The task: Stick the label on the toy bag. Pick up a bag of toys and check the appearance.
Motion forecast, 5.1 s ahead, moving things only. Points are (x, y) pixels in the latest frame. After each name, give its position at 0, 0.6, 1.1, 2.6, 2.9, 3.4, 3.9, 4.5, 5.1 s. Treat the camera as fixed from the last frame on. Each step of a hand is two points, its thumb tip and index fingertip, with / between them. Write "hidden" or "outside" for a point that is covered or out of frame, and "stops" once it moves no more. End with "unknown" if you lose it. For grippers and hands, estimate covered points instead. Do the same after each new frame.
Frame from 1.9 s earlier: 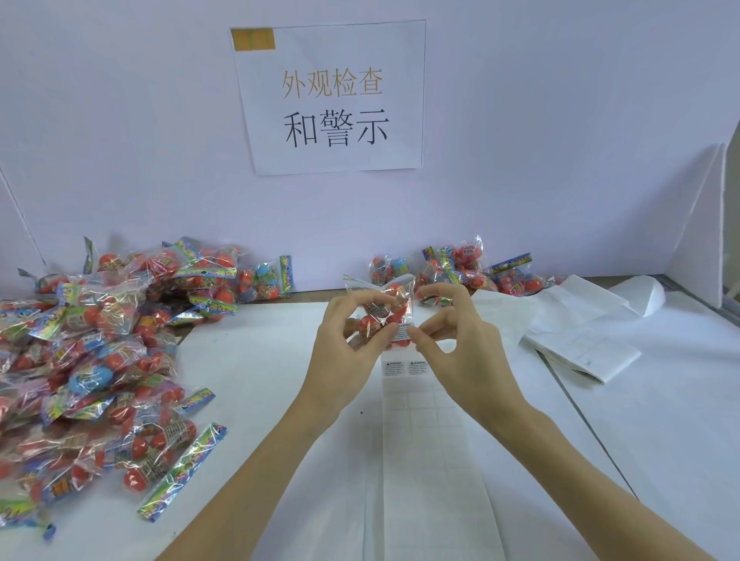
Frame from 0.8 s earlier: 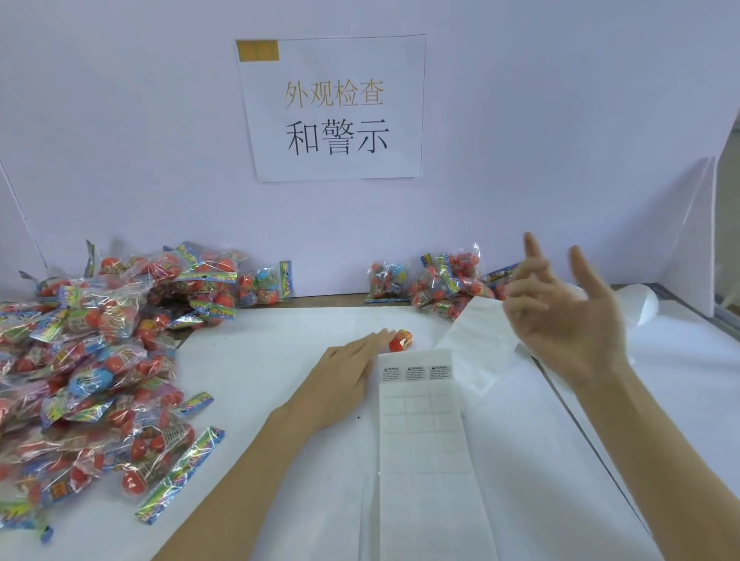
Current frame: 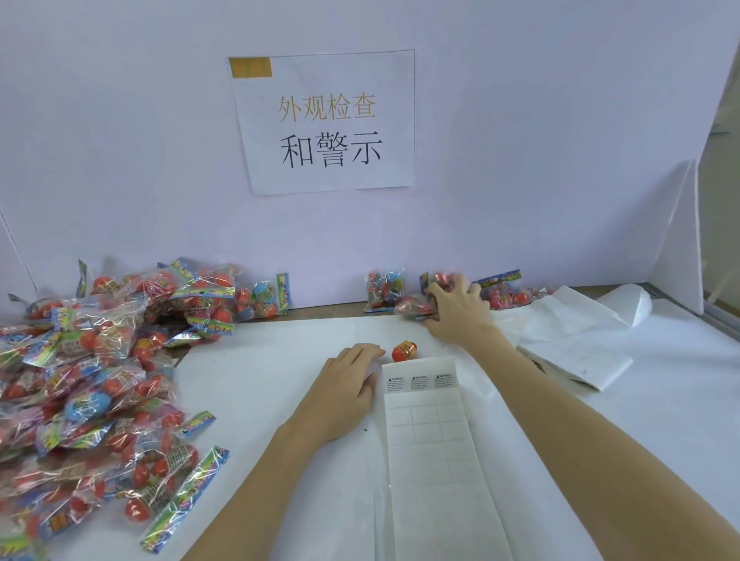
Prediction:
clear bag of red toy balls: (445, 294) (396, 331) (368, 319) (412, 350) (412, 356) (418, 375) (403, 370) (404, 355) (389, 346)
clear bag of red toy balls: hidden (434, 351) (455, 365) stops
left hand: (367, 371)/(383, 346) (383, 355)/(378, 307) (357, 317)/(354, 309) (393, 332)/(389, 343) (391, 324)/(394, 329) (385, 327)/(391, 334) (371, 322)/(373, 332) (391, 326)/(392, 336) (370, 316)/(380, 324)
right hand: (424, 321)/(434, 290) (437, 325)/(423, 316) (453, 317)/(450, 279) (423, 313)/(419, 339) (426, 310)/(430, 354) (414, 334)/(426, 355) (422, 321)/(434, 368) (416, 331)/(410, 350) (424, 331)/(427, 340)

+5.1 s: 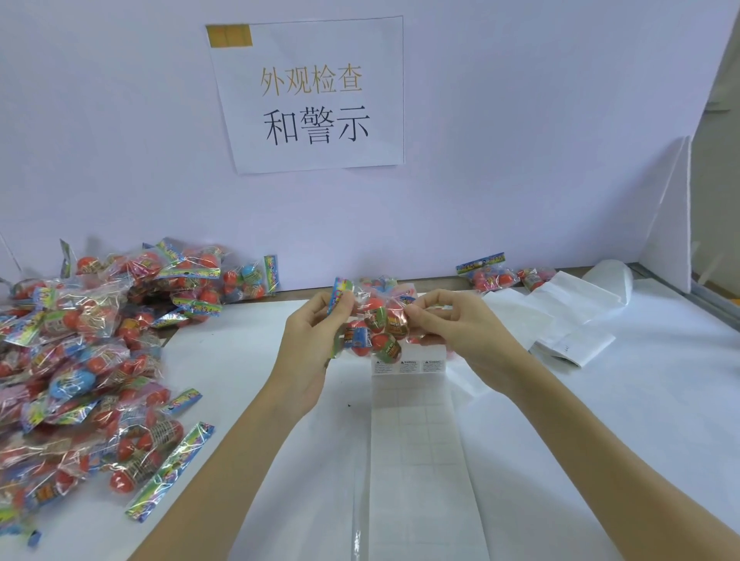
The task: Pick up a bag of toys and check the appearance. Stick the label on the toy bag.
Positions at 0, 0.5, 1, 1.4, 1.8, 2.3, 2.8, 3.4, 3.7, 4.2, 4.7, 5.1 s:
clear bag of red toy balls: (372, 324) (413, 339) (381, 346) (406, 328) (386, 313) (346, 305) (358, 317) (357, 318) (352, 313) (350, 294) (364, 304) (367, 300)
long white label sheet: (422, 460) (422, 460) (422, 460) (422, 460) (422, 460) (422, 455) (405, 442) stops
small white warning label: (432, 365) (432, 365) (432, 365) (432, 365) (432, 365) (428, 361) (403, 337) (396, 337) (391, 310) (385, 319) (386, 329) (390, 324)
left hand: (353, 294)/(363, 302) (368, 298)/(373, 295) (356, 297)/(365, 303) (385, 312)/(383, 280) (383, 312)/(377, 296) (343, 314)/(368, 317) (383, 336)/(376, 354) (370, 337)/(375, 346) (362, 324)/(367, 332) (357, 311)/(372, 285) (376, 320)/(386, 297) (379, 319)/(386, 280)
right hand: (407, 309)/(410, 317) (398, 308)/(393, 311) (395, 304)/(406, 344) (397, 310)/(395, 311) (402, 315)/(394, 293) (415, 348)/(399, 341) (404, 342)/(407, 335) (398, 338)/(390, 332) (404, 308)/(400, 305) (395, 314)/(392, 287) (394, 323)/(392, 291) (390, 311)/(392, 309)

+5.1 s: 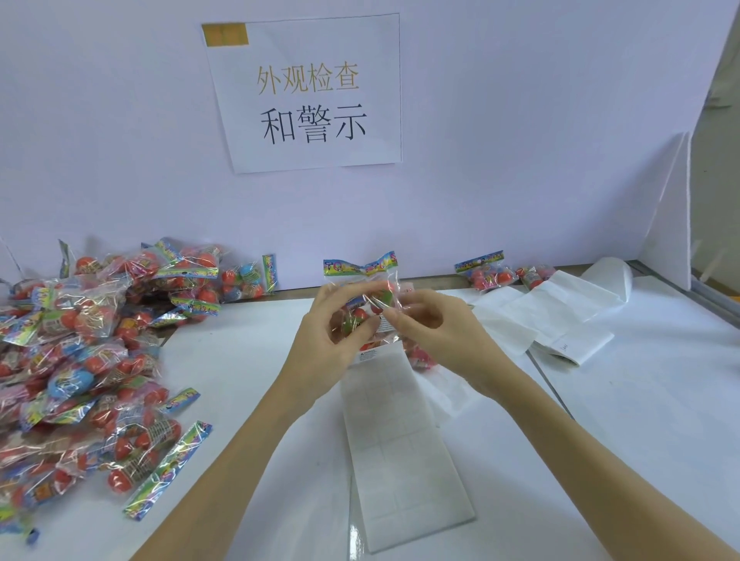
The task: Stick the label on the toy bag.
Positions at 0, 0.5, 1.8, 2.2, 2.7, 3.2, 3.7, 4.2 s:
clear bag of red toy balls: (419, 353) (419, 353) (379, 312) (378, 316) (378, 337) (378, 340) (383, 313) (398, 351)
left hand: (376, 317)/(382, 278) (362, 296)/(350, 249) (356, 295)/(340, 273) (362, 306)/(359, 302) (366, 303)/(372, 311) (354, 297)/(365, 310) (355, 309)/(365, 303) (370, 307)/(379, 314)
right hand: (386, 310)/(389, 308) (389, 309)/(387, 326) (399, 336)/(378, 276) (402, 302)/(398, 302) (403, 316)/(401, 321) (400, 311)/(402, 317) (412, 299)/(401, 311) (392, 315)/(394, 315)

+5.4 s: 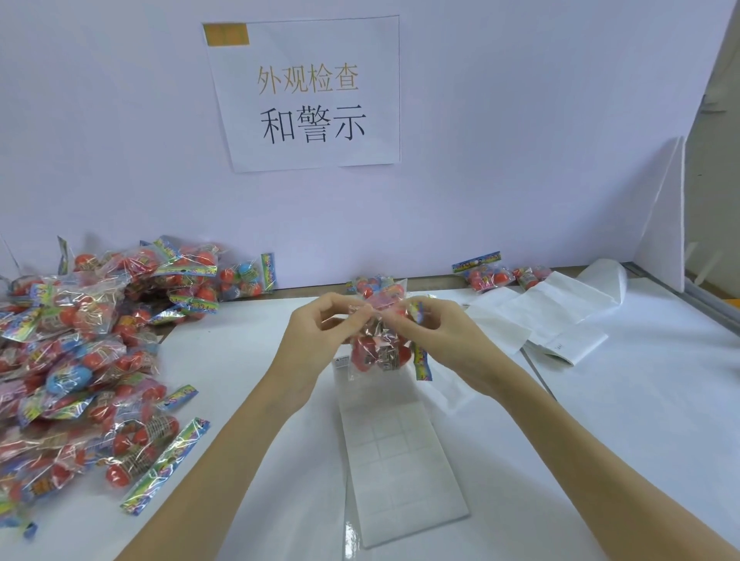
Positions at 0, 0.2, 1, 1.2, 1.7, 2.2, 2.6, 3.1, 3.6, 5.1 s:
clear bag of red toy balls: (388, 340) (382, 335) (377, 317) (376, 307) (391, 302) (379, 308) (395, 327) (384, 301) (361, 312) (354, 301)
long white label sheet: (398, 441) (398, 441) (398, 441) (398, 441) (398, 441) (398, 441) (398, 441) (398, 441) (398, 441) (395, 423)
small white warning label: (344, 361) (344, 361) (344, 361) (344, 361) (344, 361) (344, 361) (344, 361) (344, 361) (344, 361) (370, 329)
left hand: (368, 311)/(368, 311) (361, 310)/(364, 311) (344, 307)/(358, 310) (341, 303)/(349, 301) (398, 332)/(377, 289) (351, 311)/(350, 293) (362, 307)/(365, 309) (347, 306)/(361, 310) (343, 296)/(343, 295) (364, 324)/(365, 332)
right hand: (385, 312)/(382, 314) (398, 302)/(383, 311) (405, 304)/(399, 315) (412, 301)/(399, 308) (412, 296)/(393, 313) (408, 307)/(393, 315) (404, 296)/(406, 311) (395, 300)/(395, 298) (384, 314)/(375, 316) (395, 332)/(384, 323)

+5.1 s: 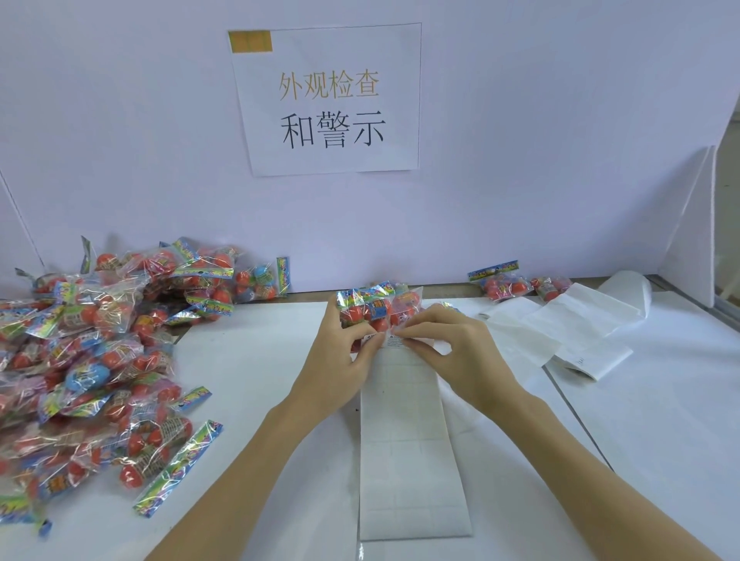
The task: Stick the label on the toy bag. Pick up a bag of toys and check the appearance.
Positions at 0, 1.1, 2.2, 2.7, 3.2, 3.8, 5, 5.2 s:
clear bag of red toy balls: (405, 307) (405, 307) (405, 307) (405, 307) (405, 307) (390, 314) (395, 336) (392, 334)
small white warning label: (386, 337) (399, 321) (388, 320) (401, 332) hidden hidden hidden hidden
left hand: (380, 331)/(380, 339) (375, 317)/(383, 285) (378, 320)/(374, 288) (393, 325)/(371, 265) (369, 330)/(389, 322) (362, 341)/(369, 347) (365, 305)/(369, 323) (353, 301)/(363, 320)
right hand: (411, 340)/(400, 331) (412, 313)/(413, 289) (417, 320)/(413, 311) (408, 323)/(392, 336) (600, 222)/(534, 199) (432, 338)/(401, 315) (422, 302)/(430, 322) (426, 298)/(423, 314)

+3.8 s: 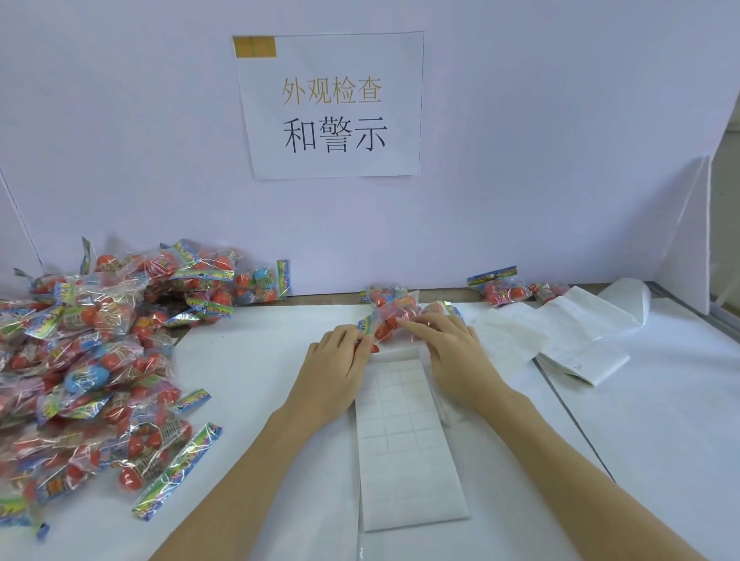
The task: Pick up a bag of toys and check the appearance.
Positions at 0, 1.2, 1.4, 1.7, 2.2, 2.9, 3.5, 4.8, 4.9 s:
clear bag of red toy balls: (391, 318) (396, 341) (393, 338) (397, 327) (393, 318) (392, 362) (390, 363) (391, 345) (388, 342)
left hand: (362, 344)/(369, 350) (366, 309)/(371, 327) (354, 305)/(364, 324) (368, 305)/(375, 305) (364, 313)/(371, 309) (383, 325)/(382, 324) (379, 311)/(381, 331) (379, 314)/(386, 313) (371, 307)/(380, 310)
right hand: (432, 342)/(401, 319) (423, 306)/(430, 327) (426, 303)/(423, 318) (434, 307)/(429, 318) (418, 318)/(404, 328) (424, 311)/(399, 327) (422, 310)/(393, 321) (423, 308)/(399, 325) (426, 304)/(396, 319)

